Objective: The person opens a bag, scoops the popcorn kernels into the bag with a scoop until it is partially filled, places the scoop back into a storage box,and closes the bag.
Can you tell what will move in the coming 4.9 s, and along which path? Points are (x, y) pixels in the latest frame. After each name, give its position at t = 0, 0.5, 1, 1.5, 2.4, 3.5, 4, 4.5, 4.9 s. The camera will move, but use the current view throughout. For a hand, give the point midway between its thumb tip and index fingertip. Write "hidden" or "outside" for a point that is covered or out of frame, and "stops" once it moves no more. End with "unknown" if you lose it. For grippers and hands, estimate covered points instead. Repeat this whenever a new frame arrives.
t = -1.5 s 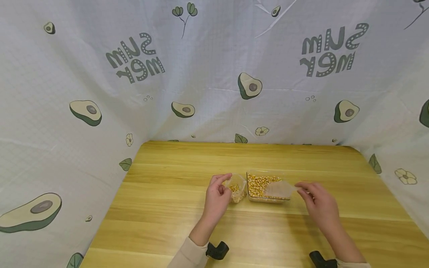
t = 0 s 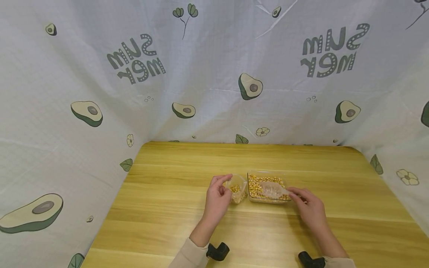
translucent plastic scoop: (273, 190) (273, 190) (274, 189) (274, 189) (276, 183) (265, 181) (262, 181) (260, 181) (259, 181)
right hand: (298, 193) (299, 193) (300, 193) (300, 193) (304, 188) (294, 184) (292, 182) (288, 181) (287, 182)

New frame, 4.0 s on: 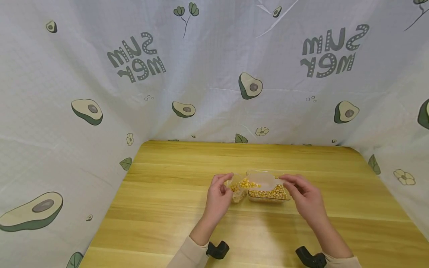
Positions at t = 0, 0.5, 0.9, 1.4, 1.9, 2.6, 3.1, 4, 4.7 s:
translucent plastic scoop: (262, 180) (260, 180) (259, 181) (256, 183) (259, 180) (274, 179) (281, 185) (281, 189) (274, 189)
right hand: (291, 182) (287, 180) (287, 181) (285, 186) (291, 184) (304, 184) (310, 187) (306, 189) (298, 190)

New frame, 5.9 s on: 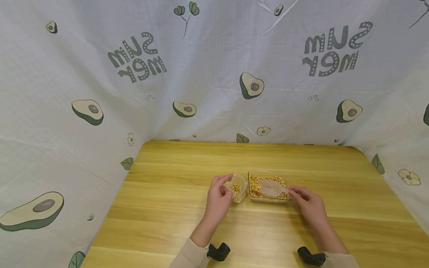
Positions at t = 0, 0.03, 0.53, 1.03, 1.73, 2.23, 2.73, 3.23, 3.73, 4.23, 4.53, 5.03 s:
translucent plastic scoop: (272, 188) (272, 188) (274, 188) (277, 187) (278, 186) (276, 183) (274, 180) (270, 180) (265, 181) (263, 181) stops
right hand: (298, 190) (298, 190) (299, 191) (302, 190) (304, 190) (304, 187) (302, 183) (299, 183) (295, 183) (292, 181) stops

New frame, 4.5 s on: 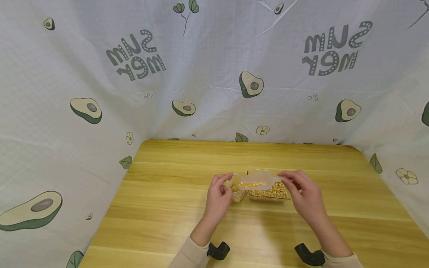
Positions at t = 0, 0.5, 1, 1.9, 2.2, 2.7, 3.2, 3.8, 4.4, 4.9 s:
translucent plastic scoop: (261, 179) (259, 180) (258, 181) (265, 178) (271, 176) (280, 180) (285, 185) (285, 184) (275, 184) (271, 184)
right hand: (290, 180) (289, 180) (287, 183) (298, 181) (304, 180) (310, 185) (313, 187) (309, 187) (299, 189) (294, 188)

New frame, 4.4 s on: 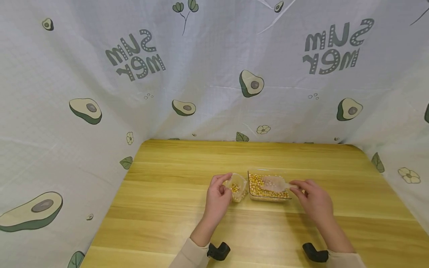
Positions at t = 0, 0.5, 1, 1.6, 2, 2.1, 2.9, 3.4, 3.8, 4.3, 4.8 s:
translucent plastic scoop: (276, 184) (272, 184) (271, 185) (272, 185) (273, 185) (273, 185) (274, 186) (277, 185) (278, 181) (272, 179) (265, 182)

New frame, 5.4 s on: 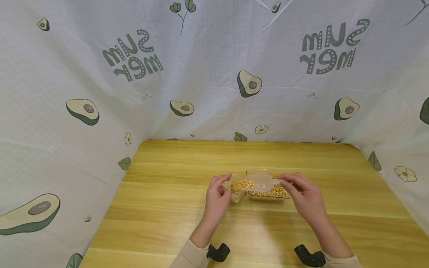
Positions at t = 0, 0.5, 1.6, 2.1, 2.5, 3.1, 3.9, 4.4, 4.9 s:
translucent plastic scoop: (259, 182) (258, 182) (257, 183) (268, 178) (278, 180) (280, 188) stops
right hand: (289, 182) (287, 181) (286, 183) (300, 180) (310, 182) (306, 188) (289, 185) (264, 184) (255, 186)

